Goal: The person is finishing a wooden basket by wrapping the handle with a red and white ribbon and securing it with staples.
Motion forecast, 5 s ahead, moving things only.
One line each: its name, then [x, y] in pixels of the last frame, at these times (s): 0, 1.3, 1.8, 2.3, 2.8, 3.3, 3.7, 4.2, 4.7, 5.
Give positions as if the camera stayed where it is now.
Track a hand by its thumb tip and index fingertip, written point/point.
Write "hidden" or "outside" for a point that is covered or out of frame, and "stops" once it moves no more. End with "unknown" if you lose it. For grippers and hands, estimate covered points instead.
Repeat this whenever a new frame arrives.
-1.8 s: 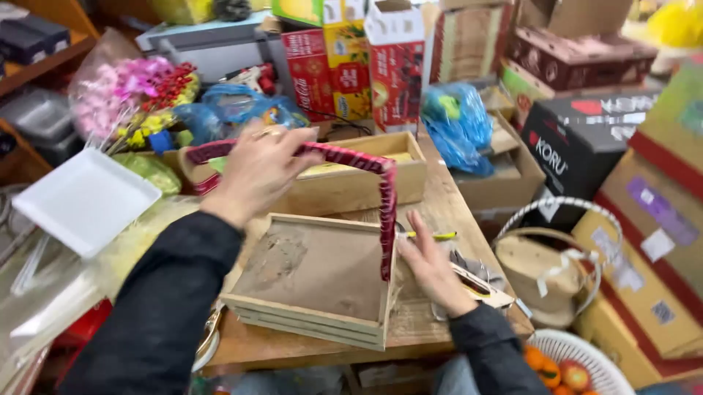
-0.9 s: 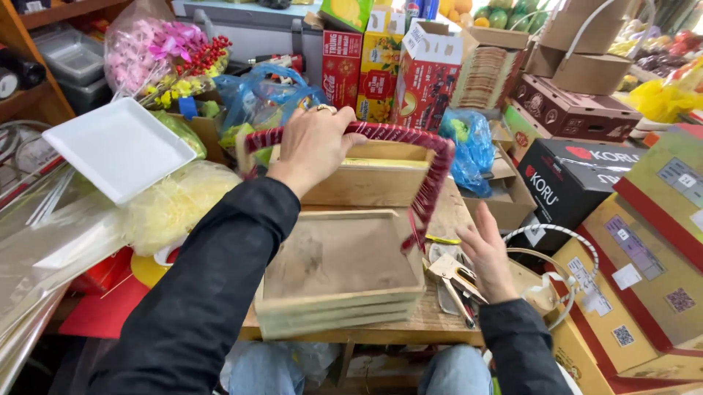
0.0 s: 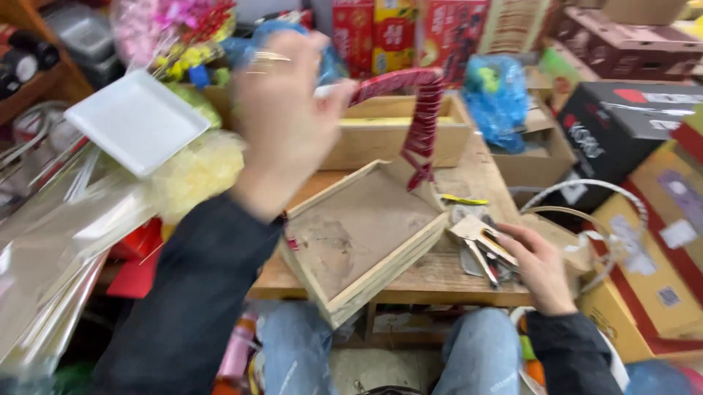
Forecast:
wooden basket with ribbon-wrapped handle: [360, 228] [375, 210] stops
length of red and white ribbon: hidden hidden hidden [205, 286] [347, 272] [386, 262] [413, 325] [329, 265] [295, 212] [276, 200]
left hand: [354, 83]/[325, 42] [335, 349]/[328, 338] unknown

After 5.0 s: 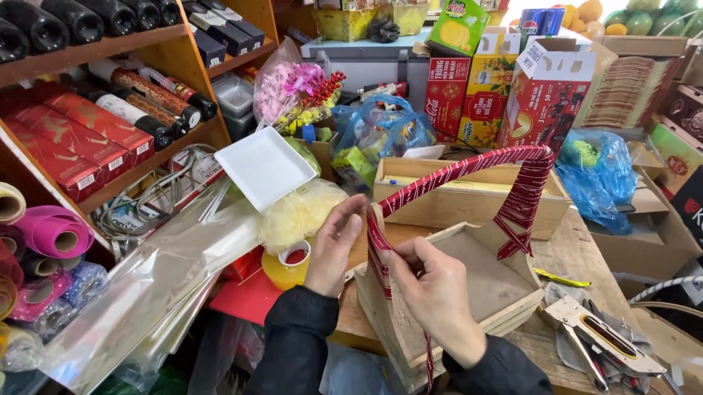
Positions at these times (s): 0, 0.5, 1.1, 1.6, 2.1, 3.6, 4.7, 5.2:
wooden basket with ribbon-wrapped handle: [461, 269] [461, 269] [445, 286] [458, 291] [457, 289] [456, 293] [462, 285] [459, 286]
length of red and white ribbon: [387, 252] [382, 250] [433, 263] [509, 291] [514, 291] [493, 295] outside outside
silver staple gun: [599, 340] [599, 340] [599, 340] [599, 340] [599, 340] [578, 346] [552, 331] [537, 327]
left hand: [359, 218]/[363, 200] [371, 216]/[379, 212] [423, 241]/[420, 241] [498, 273]/[485, 269] [492, 273]/[478, 268] [492, 275]/[475, 274] [490, 272]/[472, 278] [478, 264]/[459, 252]
right hand: [385, 256]/[391, 264] [386, 251]/[387, 258] [445, 255]/[444, 257] [525, 292]/[524, 288] [534, 294]/[531, 291] outside/[582, 356] [571, 392]/[569, 340] [566, 358]/[580, 351]

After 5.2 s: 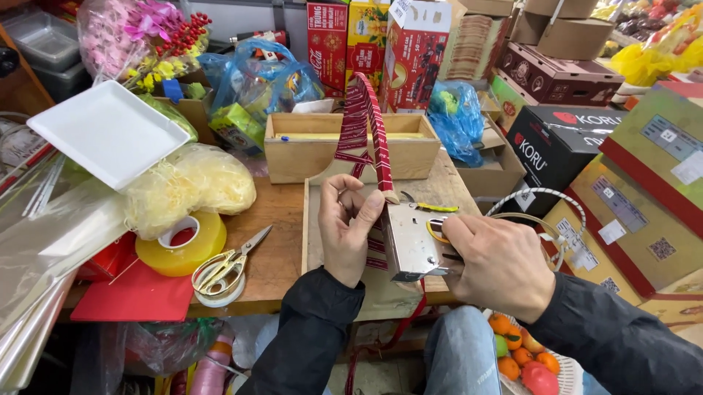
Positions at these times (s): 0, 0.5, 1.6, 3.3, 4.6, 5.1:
wooden basket with ribbon-wrapped handle: [365, 228] [384, 226] [397, 220] [306, 237] [361, 237] [389, 238]
length of red and white ribbon: [406, 323] [417, 228] [404, 214] [328, 229] [365, 255] [395, 264]
silver staple gun: [431, 241] [462, 232] [456, 254] stops
left hand: [380, 193]/[361, 185] [385, 191]/[371, 188] [373, 203]/[365, 207] [287, 228]/[296, 225] [307, 356]/[305, 358] [375, 252]/[369, 238]
right hand: [454, 258]/[463, 250] [463, 251]/[474, 224] [421, 201]/[426, 210] [363, 246]/[340, 195] [394, 268]/[387, 269] [420, 270]/[420, 290]

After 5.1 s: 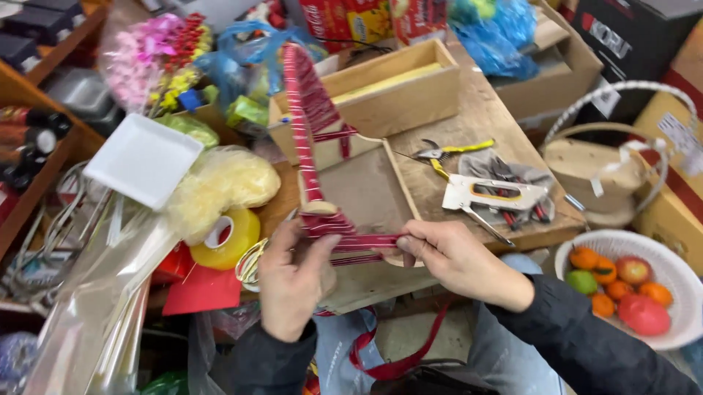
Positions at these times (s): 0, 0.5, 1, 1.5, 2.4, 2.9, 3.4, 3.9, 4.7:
wooden basket with ribbon-wrapped handle: [354, 214] [368, 211] [344, 209] [307, 224] [317, 235] [313, 245] [336, 235] [352, 229] [349, 220]
length of red and white ribbon: [365, 241] [355, 240] [337, 243] [318, 239] [331, 260] [346, 262] [350, 257] [365, 256] [360, 253]
left hand: [334, 235]/[327, 221] [324, 249]/[322, 233] [329, 239]/[341, 223] [302, 231]/[304, 229] [293, 304]/[289, 309] [409, 362]/[408, 375] [519, 346]/[500, 364] [362, 257]/[347, 241] [348, 245]/[357, 235]
right hand: [400, 241]/[405, 262] [359, 200]/[365, 211] [309, 223]/[314, 225] [335, 262]/[336, 245] [367, 261]/[371, 253] [354, 262]/[357, 253] [372, 274]/[359, 232] [395, 264]/[377, 245] [336, 205]/[338, 209]

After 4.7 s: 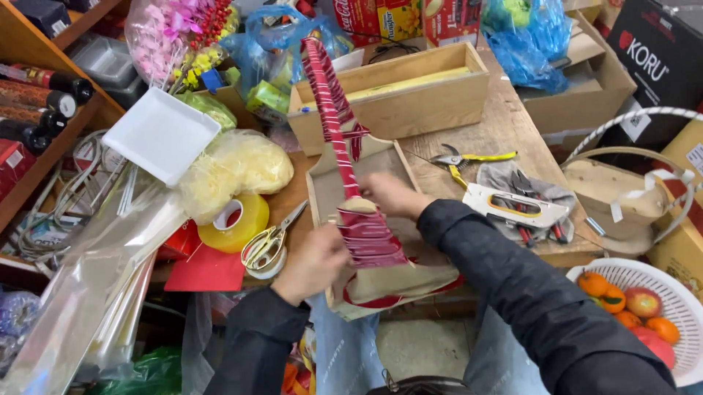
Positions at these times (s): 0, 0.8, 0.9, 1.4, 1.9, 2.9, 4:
wooden basket with ribbon-wrapped handle: [368, 214] [356, 213] [352, 209] [335, 222] [336, 219] [343, 217] [368, 214]
length of red and white ribbon: [373, 250] [405, 207] [387, 215] [385, 225] [357, 240] [369, 256] [416, 276]
left hand: [364, 240]/[374, 231] [371, 242]/[376, 237] [370, 241]/[375, 234] [362, 238]/[369, 233] [333, 256]/[333, 256] [370, 343]/[371, 349] [390, 276]/[383, 266]
right hand: [353, 198]/[354, 202] [482, 93]/[481, 36] [461, 146]/[438, 87] [388, 256]/[386, 238] [393, 251]/[391, 232] [391, 255]/[405, 242] [489, 272]/[485, 274]

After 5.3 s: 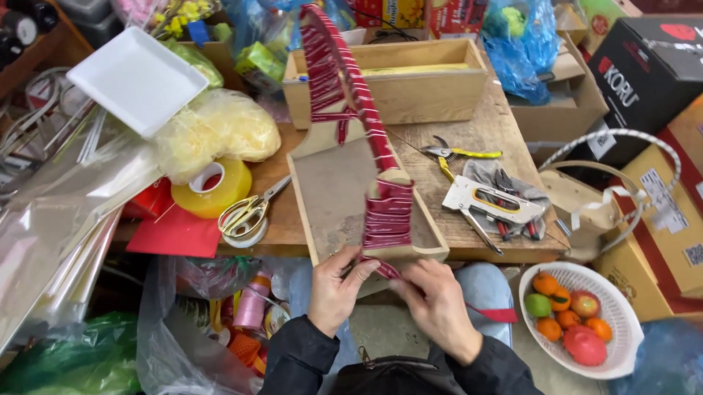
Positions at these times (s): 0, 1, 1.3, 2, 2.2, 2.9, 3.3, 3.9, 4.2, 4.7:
wooden basket with ribbon-wrapped handle: [362, 197] [351, 202] [343, 200] [360, 196] [360, 196] [353, 196] [345, 200] [350, 198] [355, 196] [349, 197]
length of red and white ribbon: [384, 263] [353, 268] [373, 266] [396, 241] [395, 242] [398, 237] [400, 235] [365, 239] [347, 226] [341, 235]
left hand: [376, 264]/[375, 247] [373, 263]/[375, 240] [368, 258]/[369, 234] [366, 256]/[370, 235] [372, 232]/[383, 213] [387, 238]/[390, 236] [376, 235]/[380, 230] [321, 247]/[320, 250] [310, 218]/[301, 228] [303, 236]/[282, 251]
right hand: [388, 285]/[401, 290] [327, 315]/[340, 317] [379, 326]/[382, 326] [427, 223]/[427, 221] [392, 223]/[385, 220] [419, 246]/[409, 228] [401, 251]/[403, 241] [414, 245]/[413, 232] [421, 244]/[421, 230] [411, 243]/[412, 230]

